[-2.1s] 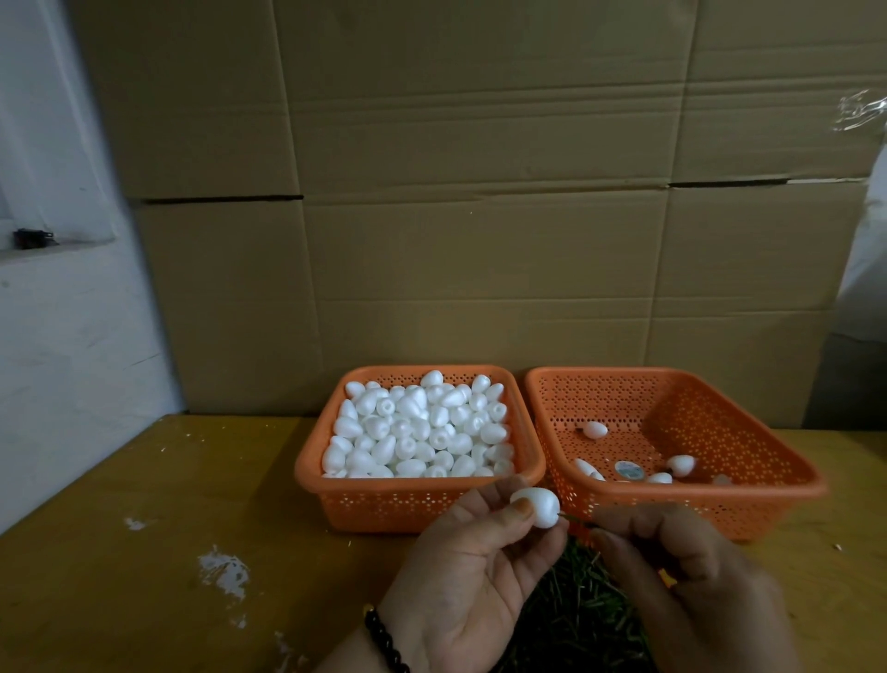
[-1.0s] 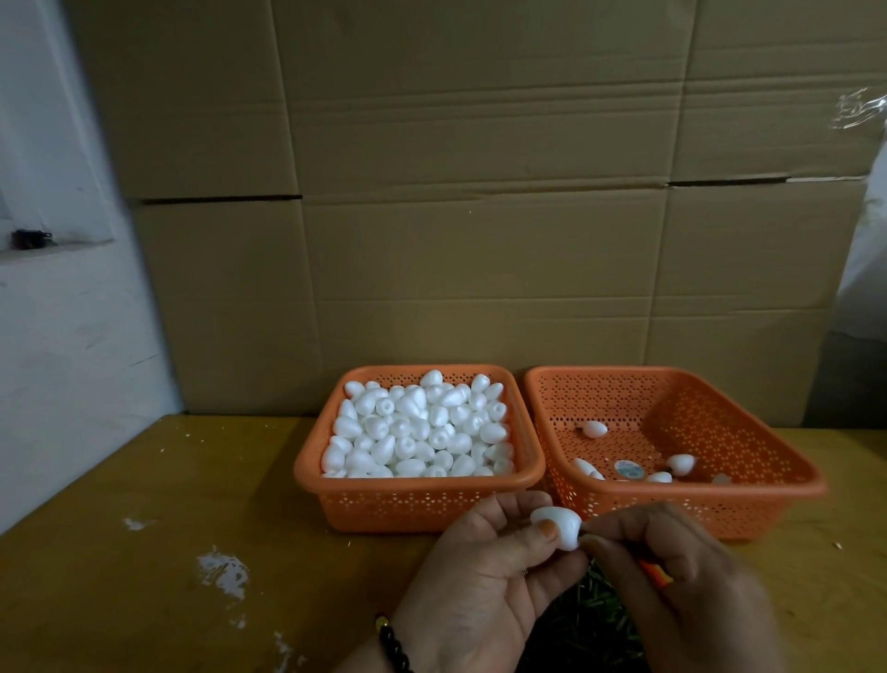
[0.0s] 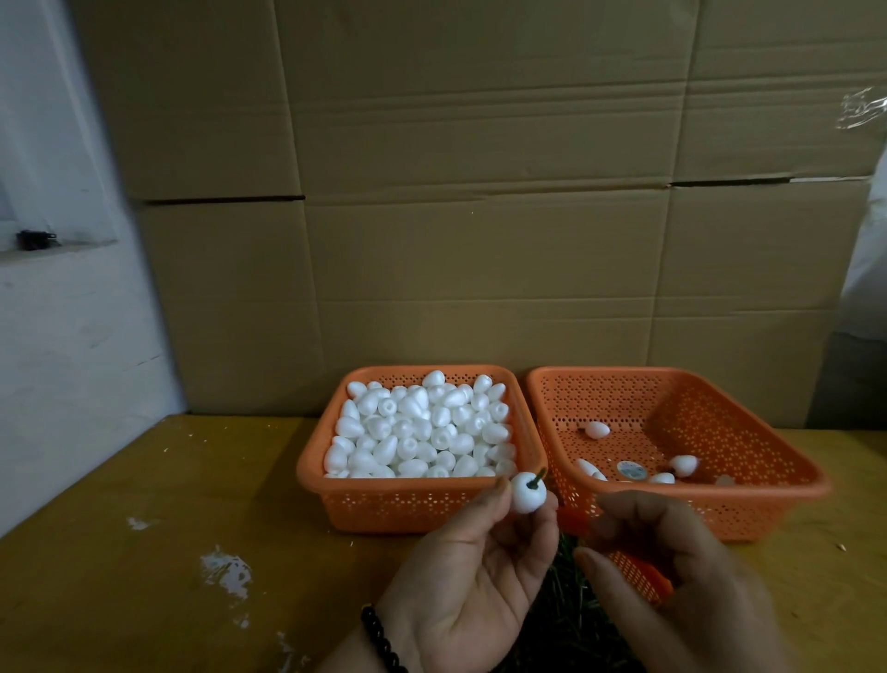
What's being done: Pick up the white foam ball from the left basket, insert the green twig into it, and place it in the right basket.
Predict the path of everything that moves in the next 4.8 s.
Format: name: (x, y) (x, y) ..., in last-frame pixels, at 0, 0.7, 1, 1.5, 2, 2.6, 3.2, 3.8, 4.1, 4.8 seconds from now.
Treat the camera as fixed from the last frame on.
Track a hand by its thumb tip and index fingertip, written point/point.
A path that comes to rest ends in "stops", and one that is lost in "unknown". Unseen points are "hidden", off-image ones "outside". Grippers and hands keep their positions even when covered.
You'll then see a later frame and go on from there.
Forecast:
white foam ball: (527, 493) (502, 482) (508, 482) (541, 519) (585, 565) (633, 476) stops
green twig: (538, 479) (502, 451) (505, 453) hidden hidden hidden hidden hidden hidden hidden
white foam ball: hidden hidden hidden hidden hidden hidden hidden hidden (464, 416) (532, 469)
left hand: (527, 491)/(561, 489) (494, 474)/(534, 459) (514, 495)/(540, 475) (562, 562)/(544, 506) (588, 547)/(555, 520) (485, 462)/(498, 453) (441, 447)/(440, 423) (438, 448)/(452, 413) (466, 422)/(476, 411) (530, 492)/(555, 458)
right hand: (566, 591)/(583, 509) (561, 598)/(579, 550) (565, 599)/(579, 567) (556, 601)/(577, 495) (576, 598)/(568, 558) (666, 432)/(659, 384) (540, 640)/(510, 626) (535, 634)/(502, 569) (538, 641)/(505, 573) (540, 640)/(501, 577)

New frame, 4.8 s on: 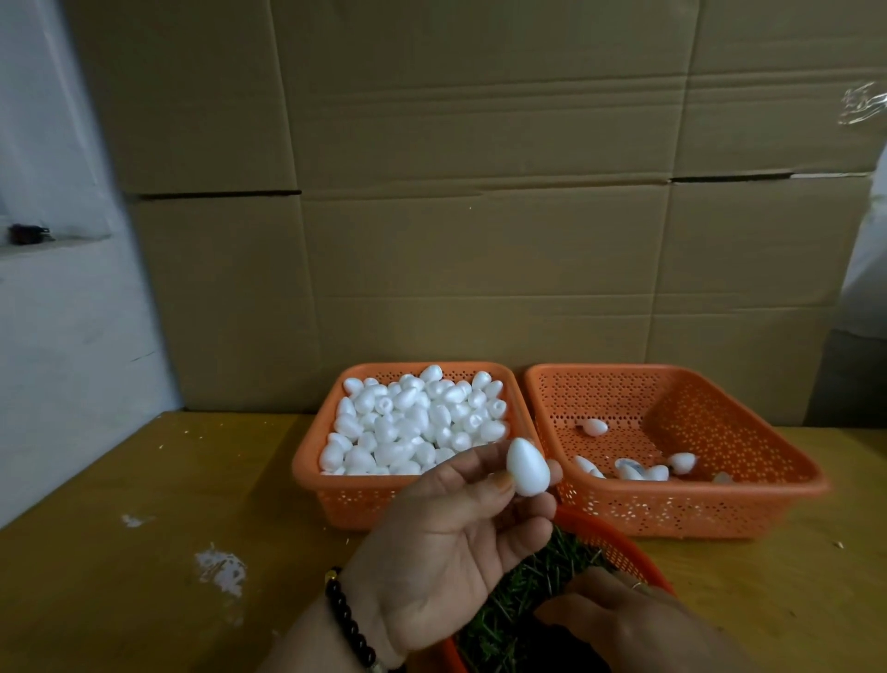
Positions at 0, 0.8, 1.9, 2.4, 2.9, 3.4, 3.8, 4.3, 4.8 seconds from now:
white foam ball: (528, 466) (506, 469) (533, 510) (546, 499) (539, 490) (555, 504) (558, 509) (558, 510) (526, 486)
green twig: hidden hidden hidden (597, 496) (587, 497) (586, 517) (587, 520) (586, 521) (528, 467)
left hand: (526, 490)/(552, 455) (499, 472)/(537, 462) (548, 533)/(533, 493) (583, 541)/(562, 482) (561, 511)/(565, 480) (583, 527)/(590, 502) (588, 542)/(596, 513) (594, 549)/(594, 518) (522, 489)/(573, 495)

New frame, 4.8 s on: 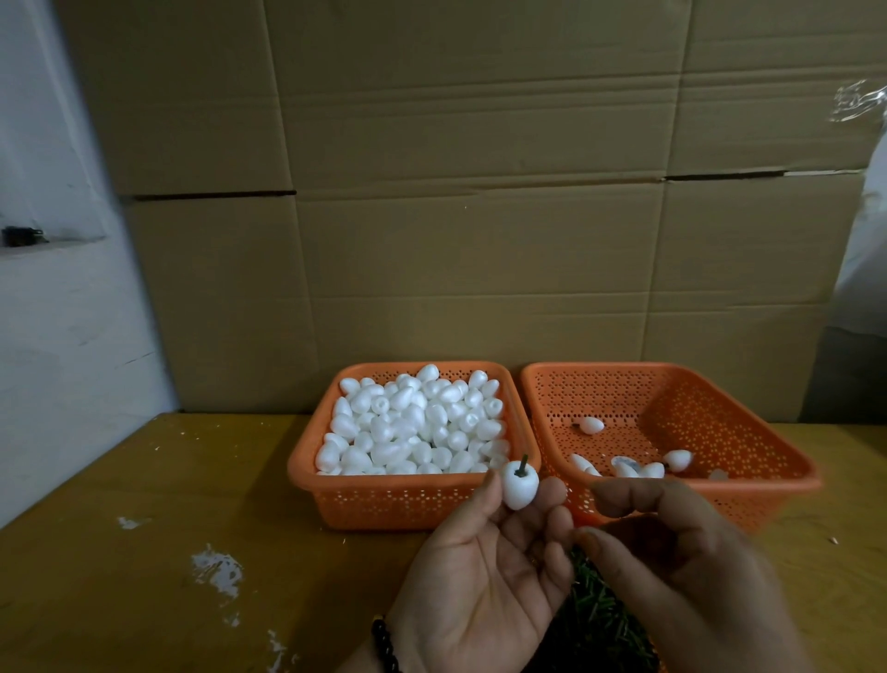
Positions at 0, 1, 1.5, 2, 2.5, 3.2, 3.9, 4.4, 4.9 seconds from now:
white foam ball: (520, 484) (496, 475) (521, 485) (560, 536) (638, 462) (690, 470) stops
green twig: (523, 465) (490, 439) (531, 461) (598, 545) (673, 476) hidden hidden hidden hidden
white foam ball: hidden hidden hidden hidden hidden hidden hidden (412, 414) (511, 472)
left hand: (516, 487)/(567, 493) (494, 474)/(530, 452) (544, 511)/(528, 473) (601, 580)/(585, 521) (572, 519)/(547, 478) (535, 469)/(541, 461) (392, 447)/(393, 428) (416, 414)/(423, 403) (530, 490)/(501, 458)
right hand: (578, 560)/(583, 501) (570, 574)/(583, 541) (563, 575)/(584, 532) (561, 592)/(552, 527) (630, 487)/(629, 450) (573, 637)/(575, 588) (529, 634)/(507, 569) (525, 618)/(504, 561) (522, 638)/(523, 588)

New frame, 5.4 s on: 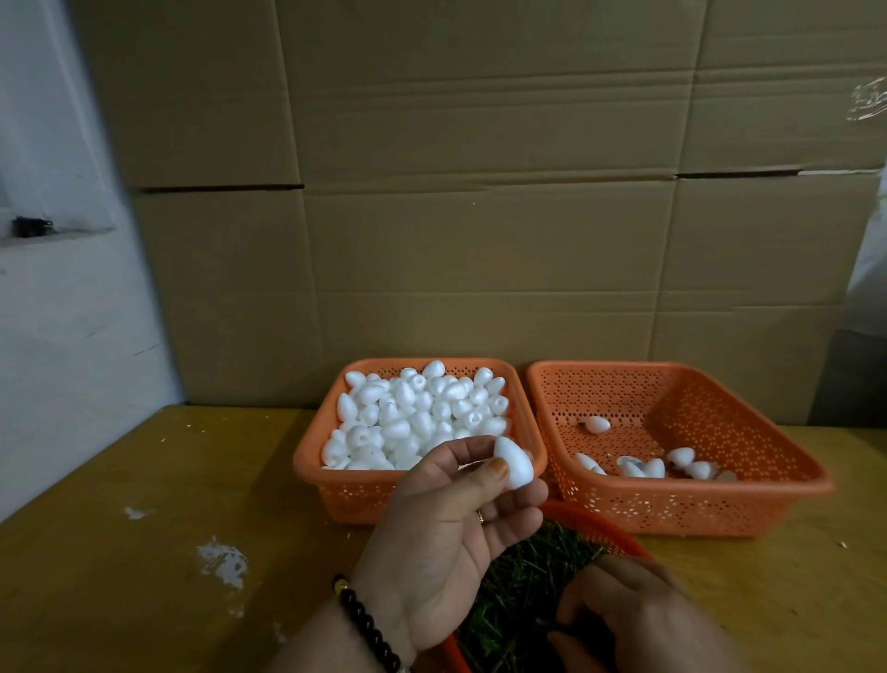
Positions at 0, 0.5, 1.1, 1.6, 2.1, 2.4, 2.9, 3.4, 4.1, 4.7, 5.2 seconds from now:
white foam ball: (513, 462) (507, 460) (512, 465) (518, 483) (518, 481) (525, 483) (540, 499) (544, 501) (549, 505) (547, 504) (545, 495)
green twig: hidden hidden hidden hidden hidden hidden hidden hidden (590, 523) (616, 518) hidden
left hand: (516, 475)/(515, 445) (525, 481)/(518, 444) (512, 485)/(533, 440) (525, 489)/(529, 451) (524, 492)/(547, 453) (528, 501)/(547, 445) (547, 510)/(569, 446) unknown
right hand: outside/(564, 661) outside/(561, 639) (561, 642)/(563, 605) (571, 603)/(561, 589) (583, 586)/(570, 566) (581, 588)/(568, 566) (592, 569)/(583, 560) unknown

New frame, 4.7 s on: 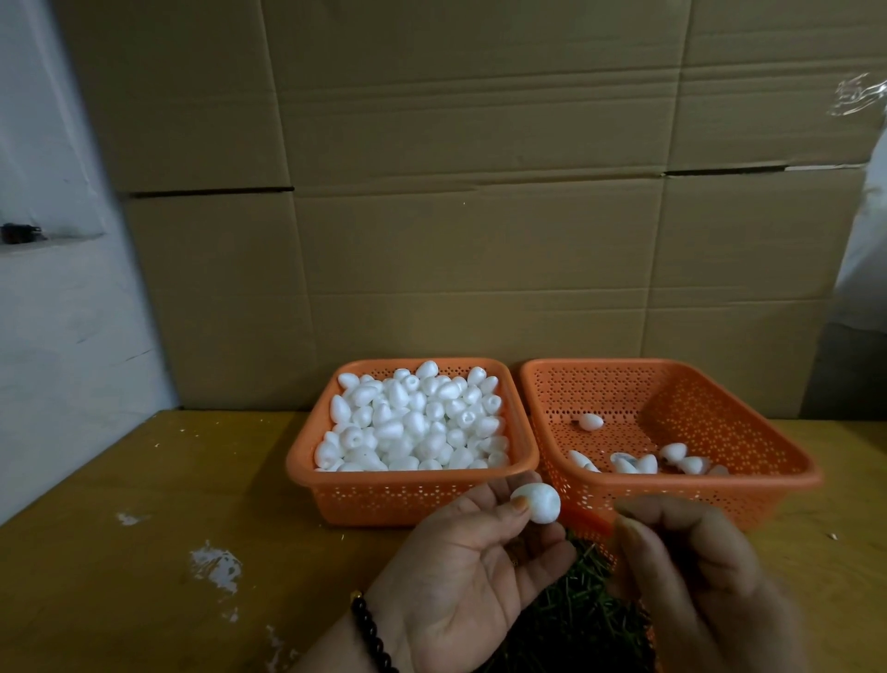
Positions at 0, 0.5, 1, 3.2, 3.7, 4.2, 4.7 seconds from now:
white foam ball: (536, 502) (537, 493) hidden (506, 478) (533, 494) (562, 560) (673, 449)
green twig: (601, 515) hidden hidden (507, 444) (529, 469) (630, 461) (722, 454)
right hand: (629, 527)/(615, 513) (603, 562)/(629, 572) unknown

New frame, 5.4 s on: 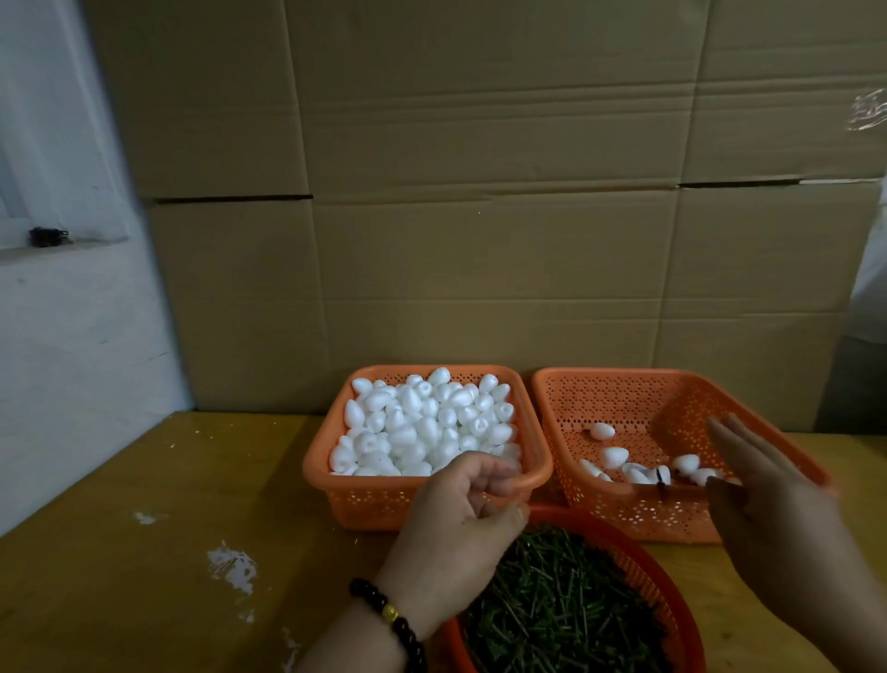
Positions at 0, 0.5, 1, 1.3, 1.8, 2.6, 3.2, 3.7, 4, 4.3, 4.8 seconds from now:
white foam ball: hidden hidden hidden (453, 422) (490, 446) (516, 474) (527, 478) (518, 474) (519, 474) (515, 478) (530, 489)
left hand: (522, 504)/(521, 471) (448, 415)/(451, 395) (446, 447)/(448, 436) (454, 417)/(460, 405) (496, 458)/(492, 431) (527, 490)/(548, 460) (529, 503)/(546, 459) (529, 504)/(540, 458) (540, 507)/(543, 459) (544, 512)/(533, 466) (550, 517)/(550, 466)
right hand: (710, 496)/(701, 419) (549, 638)/(520, 577) (541, 642)/(514, 581) (538, 633)/(514, 582) (546, 632)/(538, 610) (581, 607)/(580, 603) (575, 639)/(551, 602) (574, 625)/(555, 596) (578, 629)/(563, 599) (577, 628)/(563, 600) (576, 638)/(564, 597)

